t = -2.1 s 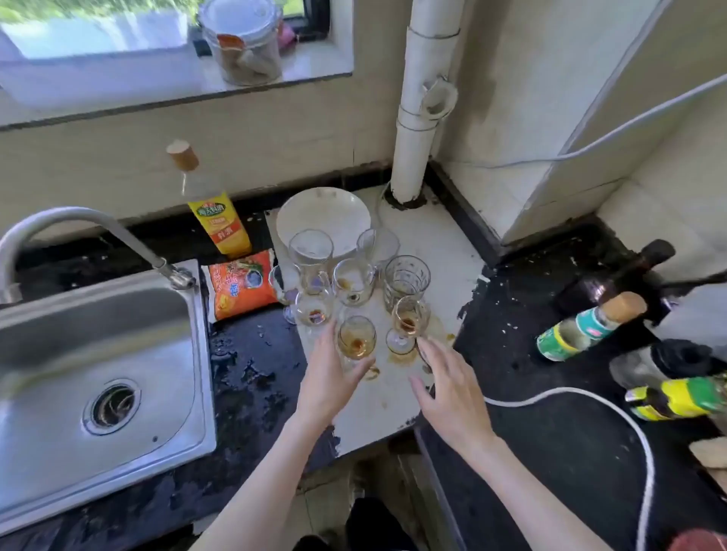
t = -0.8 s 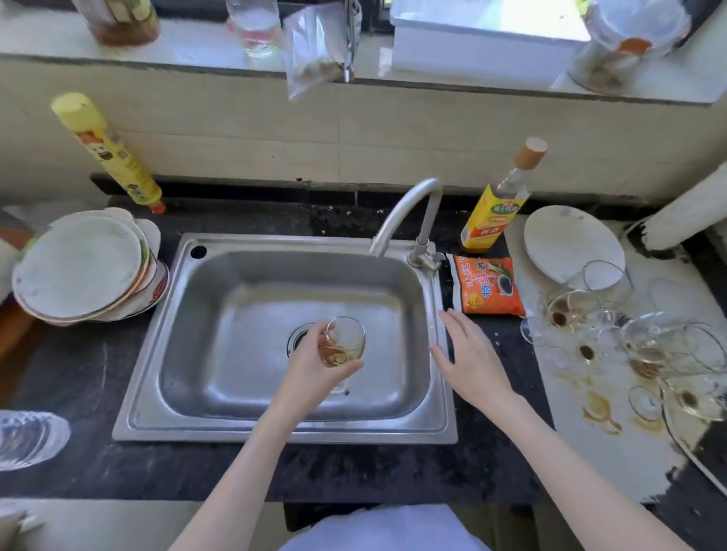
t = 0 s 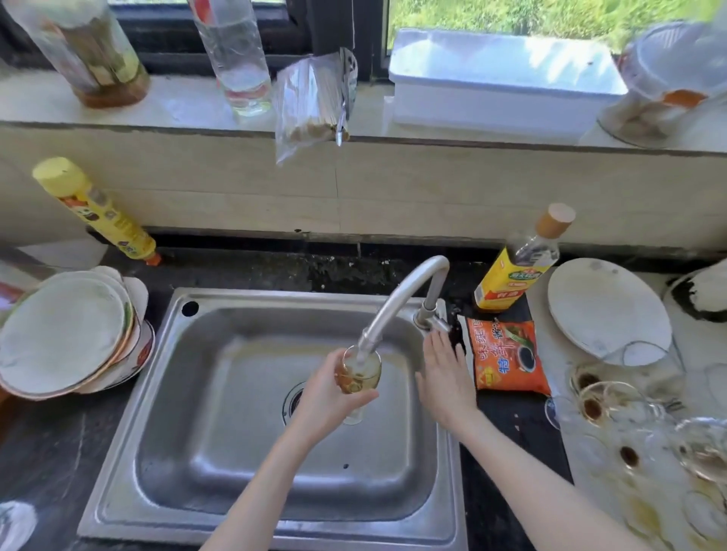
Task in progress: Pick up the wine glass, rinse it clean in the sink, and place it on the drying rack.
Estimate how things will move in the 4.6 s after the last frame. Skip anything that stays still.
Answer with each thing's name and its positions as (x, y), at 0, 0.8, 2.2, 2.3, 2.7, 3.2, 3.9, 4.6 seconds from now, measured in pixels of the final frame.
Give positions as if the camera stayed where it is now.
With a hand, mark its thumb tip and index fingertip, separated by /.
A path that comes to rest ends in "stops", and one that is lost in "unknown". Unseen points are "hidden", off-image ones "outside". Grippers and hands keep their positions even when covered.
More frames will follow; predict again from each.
small stemmed wine glass: (357, 376) (354, 426) (359, 392) (359, 395) (359, 425) (361, 402) (363, 402) (353, 401)
metal faucet handle: (438, 325) (434, 341) stops
left hand: (375, 395)/(359, 355) (370, 411)/(364, 419) (357, 391)/(355, 363) (355, 388)/(351, 368) (352, 413)/(356, 424) (352, 398)/(340, 372) (359, 398)/(349, 365) (347, 360)/(362, 378)
right hand: (421, 364)/(429, 325) (362, 407)/(352, 413) (367, 380)/(348, 369) (370, 377)/(345, 376) (362, 404)/(351, 436) (364, 385)/(346, 389) (382, 369)/(348, 382) (356, 372)/(338, 392)

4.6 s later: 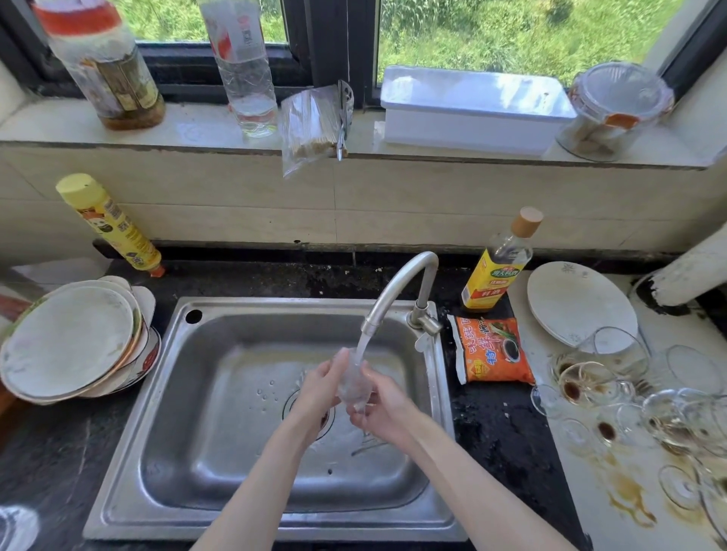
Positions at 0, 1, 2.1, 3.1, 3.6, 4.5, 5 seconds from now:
small stemmed wine glass: (356, 390) (359, 384) (377, 379) (375, 375) (373, 381) (366, 383) (370, 374)
left hand: (349, 351)/(362, 370) (348, 339)/(359, 345) (367, 395)/(362, 392) (368, 383)/(362, 378) (366, 401)/(377, 401) (362, 411)/(368, 409) (363, 388)/(351, 384)
right hand: (357, 363)/(341, 382) (358, 353)/(343, 370) (377, 336)/(353, 394) (362, 351)/(356, 359) (370, 334)/(343, 373) (367, 340)/(348, 390) (377, 334)/(343, 365)

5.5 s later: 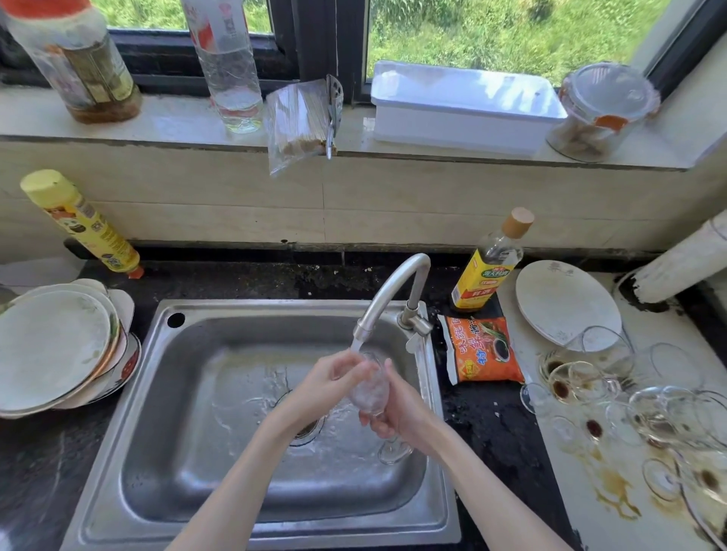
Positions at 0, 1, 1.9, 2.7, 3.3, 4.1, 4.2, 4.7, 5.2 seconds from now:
small stemmed wine glass: (370, 392) (360, 373) (312, 369) (303, 374) (345, 351) (355, 358) (356, 360) (355, 361) (357, 353)
left hand: (374, 365)/(378, 375) (359, 354)/(364, 362) (286, 345)/(296, 354) (272, 358)/(284, 363) (361, 358)/(342, 334) (375, 375)/(361, 332) (376, 375)/(362, 332) (374, 380)/(362, 337) (375, 373)/(364, 331)
right hand: (383, 357)/(344, 381) (375, 340)/(337, 353) (368, 348)/(353, 364) (355, 371)/(345, 366) (372, 380)/(362, 376) (409, 358)/(405, 356) (412, 356)/(407, 351) (408, 354)/(399, 351) (442, 326)/(421, 324)

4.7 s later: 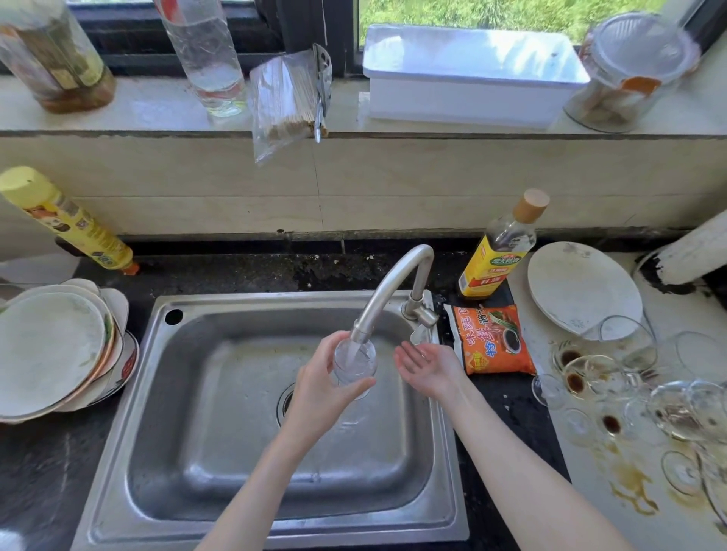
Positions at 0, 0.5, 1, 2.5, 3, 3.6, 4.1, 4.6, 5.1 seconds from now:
small stemmed wine glass: (354, 362) (355, 354) (360, 365) (486, 481) outside hidden hidden hidden hidden
left hand: (375, 381)/(361, 336) (376, 374)/(362, 331) (379, 386)/(356, 338) (403, 515)/(404, 445) outside unknown
right hand: (412, 348)/(402, 344) (447, 319)/(425, 317) (388, 388)/(369, 410) (484, 480)/(474, 465) outside unknown

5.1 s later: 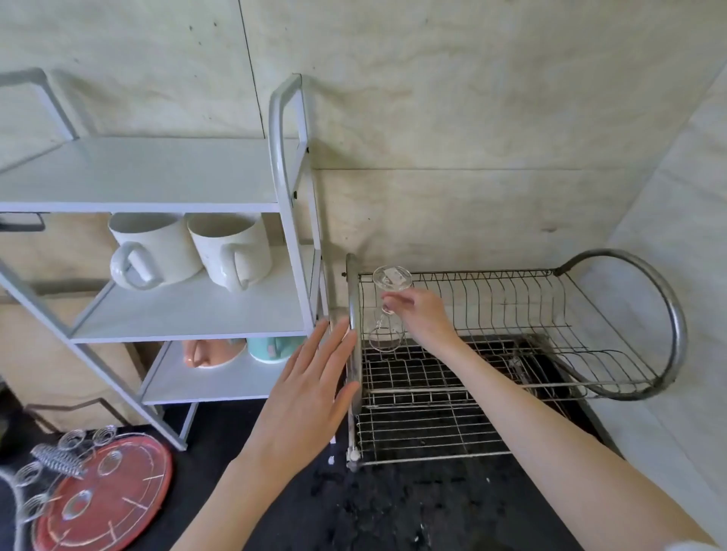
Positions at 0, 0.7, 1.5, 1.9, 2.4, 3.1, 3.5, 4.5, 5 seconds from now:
left hand: (356, 377)/(350, 331) (363, 390)/(352, 330) outside unknown
right hand: (386, 296)/(380, 292) (400, 330)/(408, 296) outside unknown

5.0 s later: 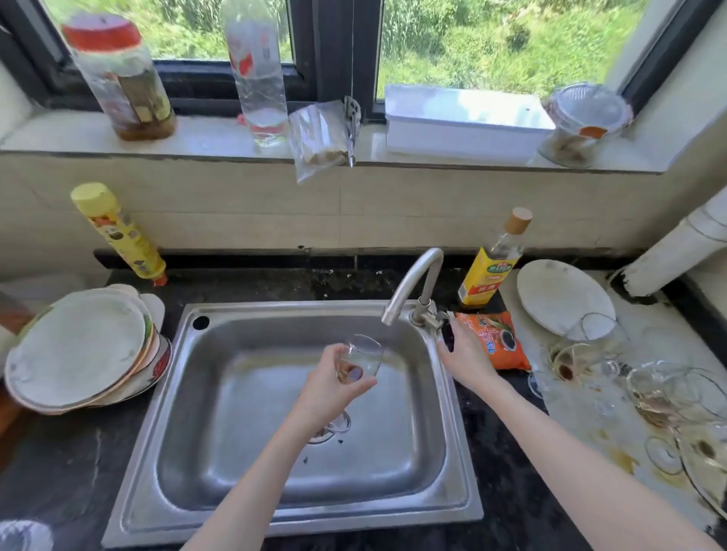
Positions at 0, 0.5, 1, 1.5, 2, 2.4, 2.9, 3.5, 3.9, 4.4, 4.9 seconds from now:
small stemmed wine glass: (356, 366) (359, 368) (365, 375) (366, 398) (374, 393) (378, 376) (383, 369) (377, 415) (375, 379) stops
left hand: (375, 378)/(353, 348) (377, 378)/(354, 351) (386, 386)/(360, 358) (384, 392)/(369, 392) (389, 384)/(388, 397) (391, 379)/(384, 370) (380, 360)/(379, 348) (372, 388)/(366, 412) (370, 375)/(363, 365) (392, 354)/(375, 339) (377, 333)/(375, 335)
right hand: (437, 339)/(447, 319) (429, 346)/(423, 322) (423, 364)/(418, 331) (402, 377)/(395, 374) (391, 391)/(384, 396) (388, 373)/(386, 367) (393, 361)/(375, 357) (380, 385)/(375, 415) (382, 369)/(371, 371) (390, 352)/(350, 384) (393, 341)/(352, 377)

